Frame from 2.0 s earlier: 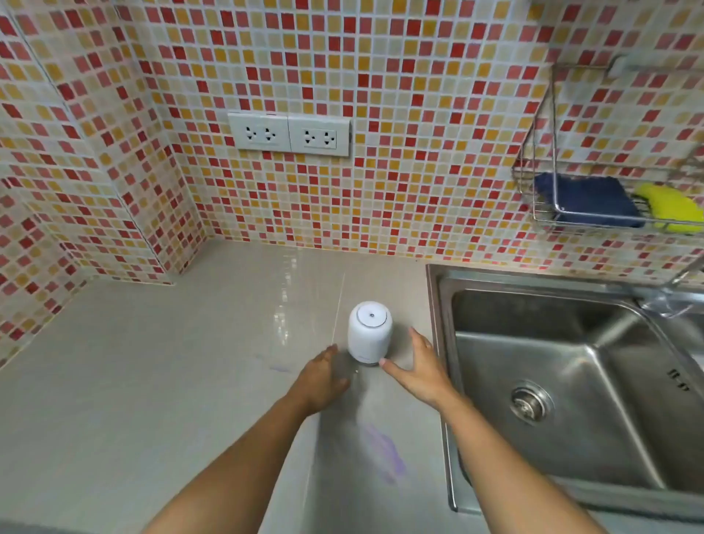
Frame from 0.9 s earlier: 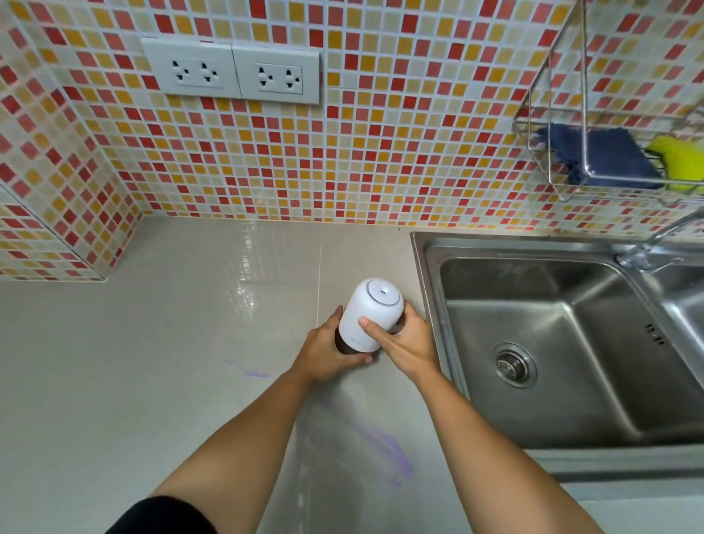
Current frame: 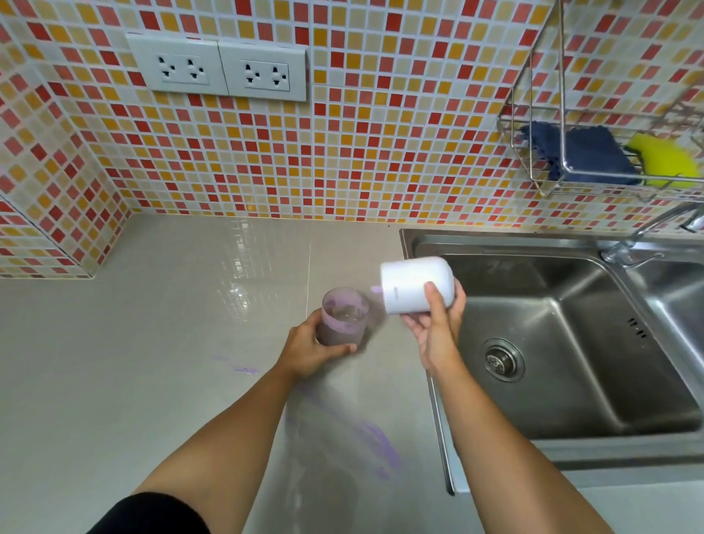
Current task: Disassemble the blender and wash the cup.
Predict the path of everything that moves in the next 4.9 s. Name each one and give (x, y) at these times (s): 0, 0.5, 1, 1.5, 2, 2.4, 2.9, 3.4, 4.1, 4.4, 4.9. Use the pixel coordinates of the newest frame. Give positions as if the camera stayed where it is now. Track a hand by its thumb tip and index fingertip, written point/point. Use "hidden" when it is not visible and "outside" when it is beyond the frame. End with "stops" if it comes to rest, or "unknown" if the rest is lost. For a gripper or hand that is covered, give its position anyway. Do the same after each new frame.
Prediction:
white blender motor housing: (417, 285) (385, 302) (366, 320) (349, 330) stops
clear plastic blender cup: (343, 317) (312, 289) (314, 241) (499, 217) (595, 313) (580, 322) (597, 299) (621, 282) (619, 278) (631, 281) (622, 292)
small lilac blender blade stick: (376, 290) (380, 267) (368, 317) (387, 319) hidden hidden hidden hidden hidden hidden hidden
left hand: (355, 349)/(339, 313) (330, 315)/(309, 285) (334, 272)/(309, 237) (531, 261)/(496, 221) (614, 342)/(576, 301) (558, 328)/(572, 296) (572, 312)/(594, 277) (649, 299)/(610, 270) (645, 301)/(606, 268) (650, 302)/(620, 266) (641, 309)/(607, 278)
right hand: (425, 285)/(438, 277) (367, 321)/(392, 302) (337, 356)/(374, 313) (494, 337)/(509, 304) (642, 349)/(647, 327) (657, 360)/(648, 346) (656, 359)/(647, 345) (652, 308)/(658, 286) (630, 302)/(627, 269) (633, 323)/(636, 297) (642, 322)/(639, 297)

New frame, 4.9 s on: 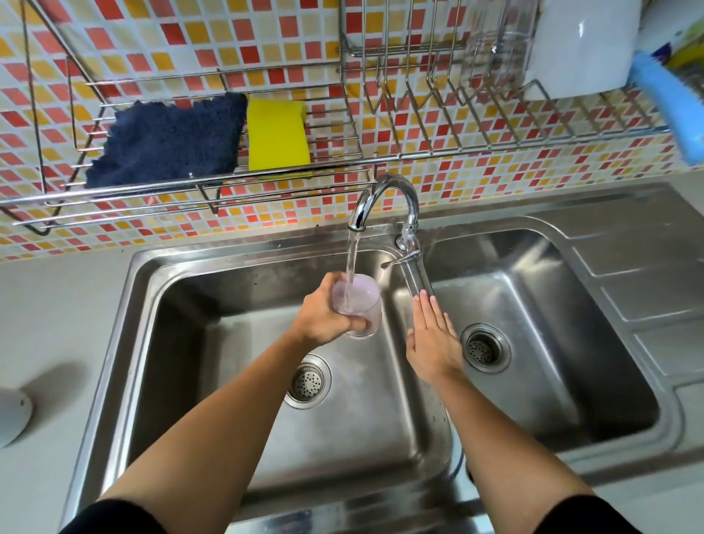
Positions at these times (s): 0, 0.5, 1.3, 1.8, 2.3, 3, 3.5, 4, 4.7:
clear plastic blender cup: (356, 304) (350, 303) (354, 296) (357, 296) (342, 310) (325, 303) (328, 300) (269, 299) (176, 294)
yellow sponge with green backing: (277, 135) (277, 135) (277, 135) (277, 135) (277, 135) (277, 135) (277, 135) (277, 135) (240, 71)
chrome faucet lever: (399, 260) (399, 260) (392, 260) (415, 246) stops
left hand: (367, 326)/(351, 284) (361, 327)/(346, 281) (361, 323)/(350, 279) (369, 323)/(356, 275) (345, 340)/(332, 293) (311, 320)/(332, 280) (318, 323)/(333, 274) (284, 328)/(265, 273) (193, 340)/(173, 255)
right hand: (414, 327)/(420, 294) (420, 329)/(421, 293) (396, 274)/(389, 258) (419, 249)/(431, 234) (420, 321)/(418, 285) (419, 322)/(419, 284) (418, 319)/(418, 283) (356, 211)/(352, 198) (240, 95)/(258, 39)

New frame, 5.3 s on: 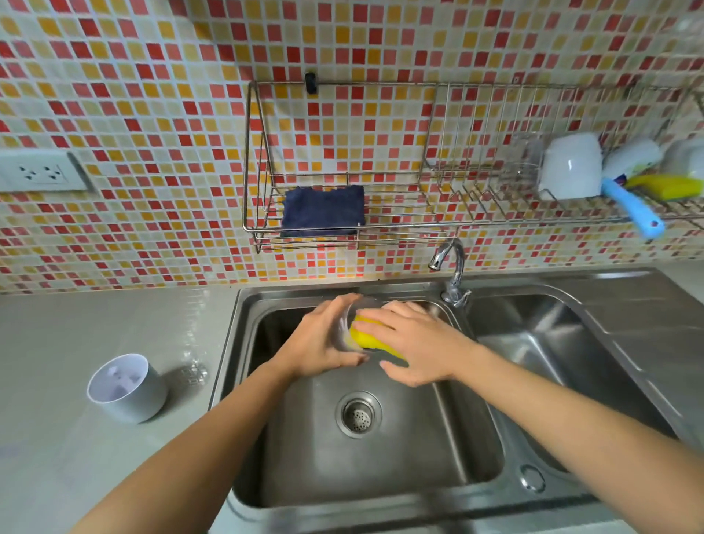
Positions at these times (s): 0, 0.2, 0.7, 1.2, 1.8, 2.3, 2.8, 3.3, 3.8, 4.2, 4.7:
clear plastic blender cup: (354, 325) (364, 325) (359, 341) (381, 334) (376, 333) (383, 336) (381, 337) (385, 356) (389, 344) (382, 345) (393, 355)
yellow sponge with green backing: (372, 337) (377, 337) (385, 373) (391, 343) (391, 342) (403, 339) (398, 356) (401, 359) (398, 356) (398, 372) (410, 362)
left hand: (368, 357)/(361, 295) (371, 362)/(364, 295) (364, 368)/(348, 308) (384, 363)/(371, 302) (376, 362)/(358, 306) (383, 366)/(375, 302) (378, 364)/(365, 308) (388, 385)/(383, 318) (397, 377)/(377, 315) (390, 374)/(366, 315) (401, 387)/(391, 317)
right hand: (382, 362)/(361, 325) (403, 347)/(382, 347) (413, 372)/(369, 362) (402, 350)/(400, 360) (426, 365)/(395, 358) (413, 348)/(417, 357) (426, 366)/(389, 363) (416, 363)/(410, 376) (418, 372)/(415, 384) (409, 381)/(393, 381) (418, 357)/(412, 367)

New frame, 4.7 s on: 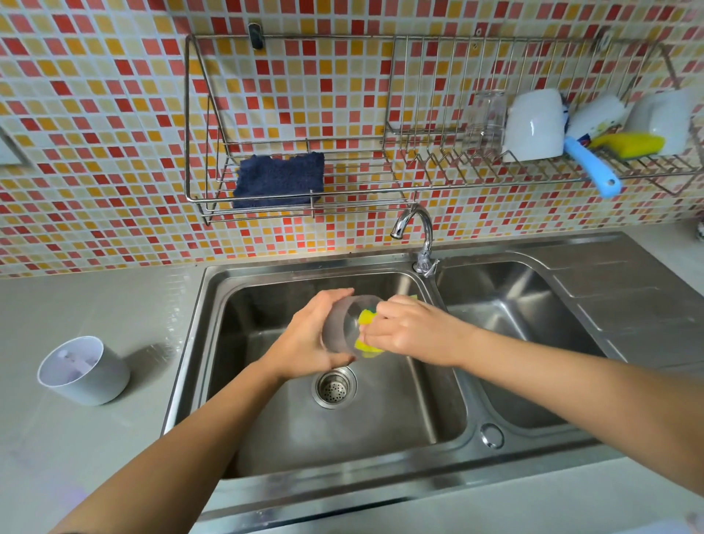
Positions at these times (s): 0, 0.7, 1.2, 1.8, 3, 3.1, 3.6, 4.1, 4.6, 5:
clear plastic blender cup: (352, 326) (361, 321) (355, 324) (346, 284) (373, 288) (377, 285) (387, 282) (390, 282) (389, 292) (384, 295)
yellow sponge with green backing: (368, 333) (382, 325) (373, 329) (386, 218) (347, 175) stops
chrome faucet lever: (432, 268) (432, 268) (432, 268) (432, 268) (432, 268) (432, 268) (414, 272) (418, 278) stops
left hand: (360, 357)/(350, 289) (362, 348)/(356, 285) (358, 349)/(354, 285) (358, 312)/(327, 265) (400, 316)/(367, 272) (404, 309)/(369, 272) (408, 300)/(380, 270) (408, 293)/(385, 267) (402, 313)/(384, 283) (398, 317)/(380, 283)
right hand: (376, 327)/(371, 336) (386, 323)/(384, 335) (385, 325)/(379, 336) (367, 217)/(380, 177) (470, 256)/(476, 245) (453, 279)/(462, 264) (422, 297)/(416, 265) (424, 318)/(429, 287) (432, 321)/(438, 299) (433, 320)/(439, 300)

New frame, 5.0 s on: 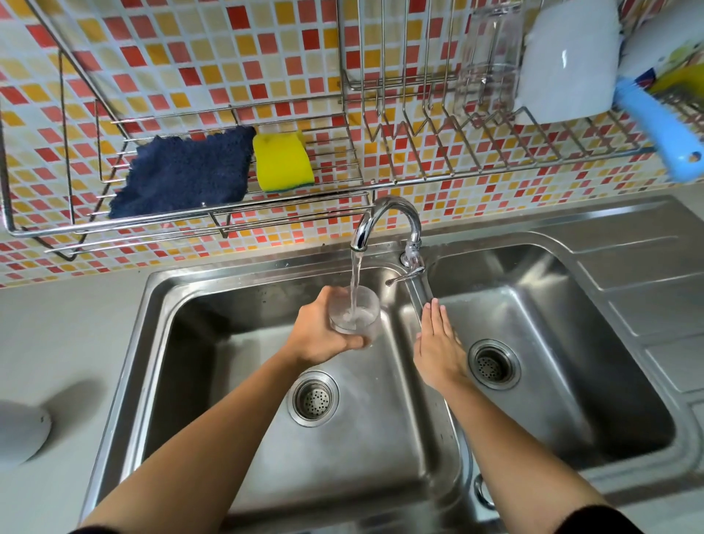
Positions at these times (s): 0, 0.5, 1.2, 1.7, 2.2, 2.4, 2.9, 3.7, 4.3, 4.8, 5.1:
clear plastic blender cup: (354, 314) (353, 313) (348, 310) (347, 307) (338, 323) (335, 327) (316, 329) (329, 333) (144, 336) outside outside
chrome faucet lever: (405, 277) (405, 277) (398, 278) (411, 262) (421, 265) stops
left hand: (370, 345)/(351, 297) (369, 346)/(350, 296) (362, 342)/(346, 294) (359, 340)/(345, 291) (351, 353)/(336, 308) (343, 359)/(332, 309) (314, 349)/(327, 298) (322, 355)/(331, 305) (176, 347)/(141, 296) outside outside
right hand: (422, 332)/(431, 304) (423, 333)/(432, 306) (408, 287)/(397, 262) (418, 267)/(412, 260) (409, 316)/(423, 291) (419, 333)/(421, 300) (423, 334)/(420, 296) (423, 333)/(418, 297) (225, 382)/(239, 342) (59, 455)/(84, 406) (39, 474)/(97, 411)

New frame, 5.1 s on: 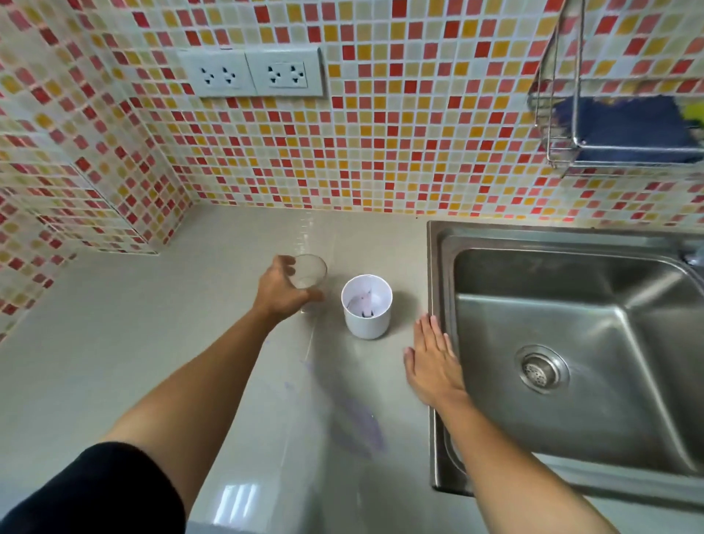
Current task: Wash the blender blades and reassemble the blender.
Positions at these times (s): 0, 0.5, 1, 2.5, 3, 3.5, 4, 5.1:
clear plastic blender cup: (307, 282) (314, 299) stops
small lilac blender blade stick: (366, 303) (366, 303) (367, 304) (523, 292) (670, 272) (670, 267) outside outside
yellow sponge with green backing: (694, 113) (694, 113) (694, 113) (694, 113) (701, 115) outside outside outside
left hand: (327, 294)/(293, 263) (315, 294)/(295, 250) (365, 292)/(372, 286) (542, 263)/(515, 275) (687, 235)/(657, 251) (650, 247)/(659, 270) outside outside
right hand: (412, 348)/(420, 317) (406, 340)/(419, 312) (358, 327)/(385, 278) (695, 225)/(696, 218) (688, 140)/outside outside outside outside

